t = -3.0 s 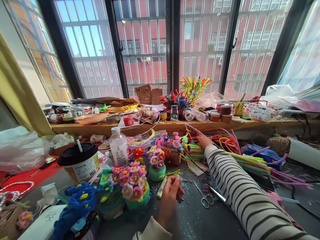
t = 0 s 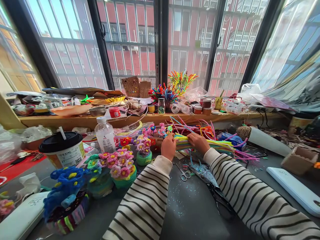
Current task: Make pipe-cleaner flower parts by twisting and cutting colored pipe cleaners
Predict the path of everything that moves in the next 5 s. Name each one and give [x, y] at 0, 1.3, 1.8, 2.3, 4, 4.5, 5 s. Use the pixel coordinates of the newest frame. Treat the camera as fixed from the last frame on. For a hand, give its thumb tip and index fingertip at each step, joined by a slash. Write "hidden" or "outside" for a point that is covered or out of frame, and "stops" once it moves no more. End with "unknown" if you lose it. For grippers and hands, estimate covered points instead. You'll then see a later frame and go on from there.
yellow pipe cleaner: hidden [152, 114] [143, 172] [174, 184] hidden hidden [174, 188]
green pipe cleaner: hidden hidden hidden hidden hidden [157, 151] [228, 138]
left hand: [177, 139]/[176, 134] [132, 124]/[131, 123] [114, 129]/[116, 130] [180, 146]/[179, 150] [189, 151]/[188, 148] unknown
right hand: [188, 139]/[188, 138] [189, 140]/[190, 140] [184, 138]/[184, 139] [184, 139]/[183, 139] [178, 137]/[177, 137] [165, 153]/[160, 151] [250, 130]/[247, 121]

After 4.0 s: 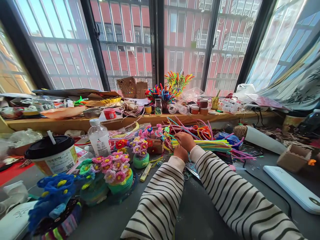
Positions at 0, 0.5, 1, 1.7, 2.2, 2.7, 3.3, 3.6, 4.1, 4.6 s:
yellow pipe cleaner: hidden hidden [173, 191] [139, 205] [165, 211] [168, 221] [172, 219] [174, 207] [180, 193] [181, 178]
green pipe cleaner: hidden [154, 154] [225, 139] [210, 194] [176, 215] [182, 219] [177, 222] [176, 209] [180, 191] [180, 176]
right hand: [176, 138]/[174, 138] [162, 156]/[157, 153] [248, 130]/[245, 122] [203, 148]/[199, 147] [167, 169]/[167, 169] [166, 169]/[166, 169] [167, 173]/[165, 176] [167, 182]/[167, 185] [188, 206]/[191, 216] [222, 210]/[226, 219]

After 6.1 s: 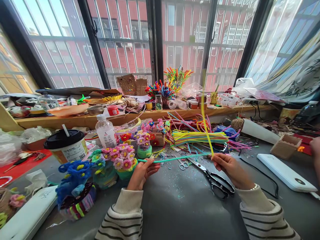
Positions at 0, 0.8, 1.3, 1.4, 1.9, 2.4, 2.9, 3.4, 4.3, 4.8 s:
yellow pipe cleaner: [204, 117] [188, 136] [179, 159] [180, 154] [178, 150] [181, 165] [170, 153] [168, 156] [169, 160] [173, 155]
green pipe cleaner: [175, 159] [176, 167] stops
left hand: [155, 160]/[154, 162] [159, 159]/[160, 152] [158, 154]/[162, 155] [157, 153]/[161, 153] [160, 154]/[164, 154] [161, 156]/[161, 153] [160, 155]/[157, 149] [159, 158]/[158, 151] [159, 162]/[161, 163] [159, 160]/[160, 165]
right hand: [214, 158]/[212, 161] [212, 167]/[212, 173] [219, 165]/[217, 168] [226, 155]/[220, 155] [188, 144]/[180, 146] [182, 149]/[175, 151] [177, 156]/[172, 159] [179, 158]/[174, 161] [178, 160]/[180, 168] [189, 150]/[190, 155]

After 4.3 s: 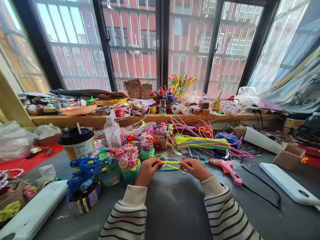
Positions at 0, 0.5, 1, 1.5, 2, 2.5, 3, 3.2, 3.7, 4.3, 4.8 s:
yellow pipe cleaner: [171, 163] [175, 157] [181, 156] [184, 164] [183, 167] [178, 160] [165, 152] [165, 150] [164, 153] [160, 154] [161, 149]
large black-handled scissors: [222, 186] [222, 186] [222, 186] [222, 186] [222, 186] [222, 186] [211, 182] [211, 182] [229, 178] [238, 186] [182, 169]
left hand: [162, 163]/[163, 165] [161, 161]/[162, 166] [169, 168]/[169, 174] [175, 178]/[176, 184] [174, 171]/[178, 170] [176, 171]/[176, 175] [167, 161]/[168, 160] [165, 160]/[166, 162] [164, 163]/[165, 165] [161, 161]/[162, 163] [160, 158]/[162, 160]
right hand: [180, 163]/[181, 171] [191, 153]/[191, 158] [198, 148]/[194, 149] [195, 147]/[196, 147] [193, 147]/[194, 148] [189, 151]/[188, 150] [217, 192]/[215, 185] [216, 190]/[215, 188] [227, 173]/[236, 189] [264, 191]/[251, 203] [206, 181]/[184, 188]

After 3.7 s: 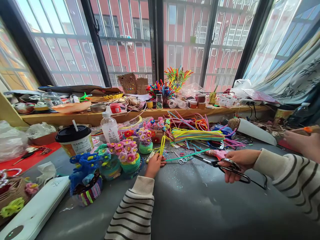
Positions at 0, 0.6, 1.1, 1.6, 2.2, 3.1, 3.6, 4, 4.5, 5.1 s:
yellow pipe cleaner: [162, 147] [159, 148] [159, 143] [161, 143] [173, 146] [175, 146] [174, 144] [175, 145] [174, 145] [178, 146]
large black-handled scissors: [222, 167] [230, 173] [179, 160] [179, 158] [187, 150] [190, 149] [190, 149] [190, 149] [191, 148] [193, 147]
left hand: [162, 157]/[163, 158] [160, 155]/[161, 156] [158, 152]/[161, 154] [158, 152]/[161, 151] [167, 157]/[169, 156] [168, 156]/[165, 158] [165, 154]/[162, 154] [165, 156]/[163, 157] [166, 157]/[164, 158] [170, 157]/[166, 159]
right hand: [220, 162]/[228, 176] [252, 176]/[241, 187] [202, 170]/[182, 177] [199, 167]/[180, 175] [203, 156]/[186, 163] [197, 159]/[188, 163] [198, 159]/[189, 163] [198, 159]/[190, 163] [204, 158]/[191, 163] [206, 159]/[193, 163]

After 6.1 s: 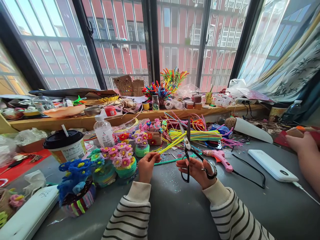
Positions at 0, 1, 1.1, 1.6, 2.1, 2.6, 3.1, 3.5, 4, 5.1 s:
yellow pipe cleaner: [171, 145] [171, 149] [173, 148] [168, 144] [170, 144] [174, 150] [183, 146] [176, 151] [167, 153] [167, 161]
large black-handled scissors: [189, 149] [189, 153] [196, 153] [211, 166] [213, 174] [218, 176] stops
short yellow pipe cleaner piece: hidden hidden hidden hidden hidden [178, 147] [172, 171] stops
left hand: [159, 155]/[158, 155] [159, 156]/[159, 157] [159, 156]/[159, 157] [156, 154]/[156, 155] [156, 154]/[156, 154] [161, 157]/[161, 158] [163, 161]/[162, 155] [164, 157]/[164, 157] [165, 158]/[163, 154] [165, 162]/[166, 162]
right hand: [205, 160]/[191, 166] [195, 161]/[196, 171] [198, 158]/[200, 168] [209, 174]/[214, 177] [226, 180]/[220, 175] [177, 149]/[175, 151] [185, 146]/[183, 146] [179, 149]/[176, 150] [173, 155]/[171, 157] [170, 161]/[167, 163]

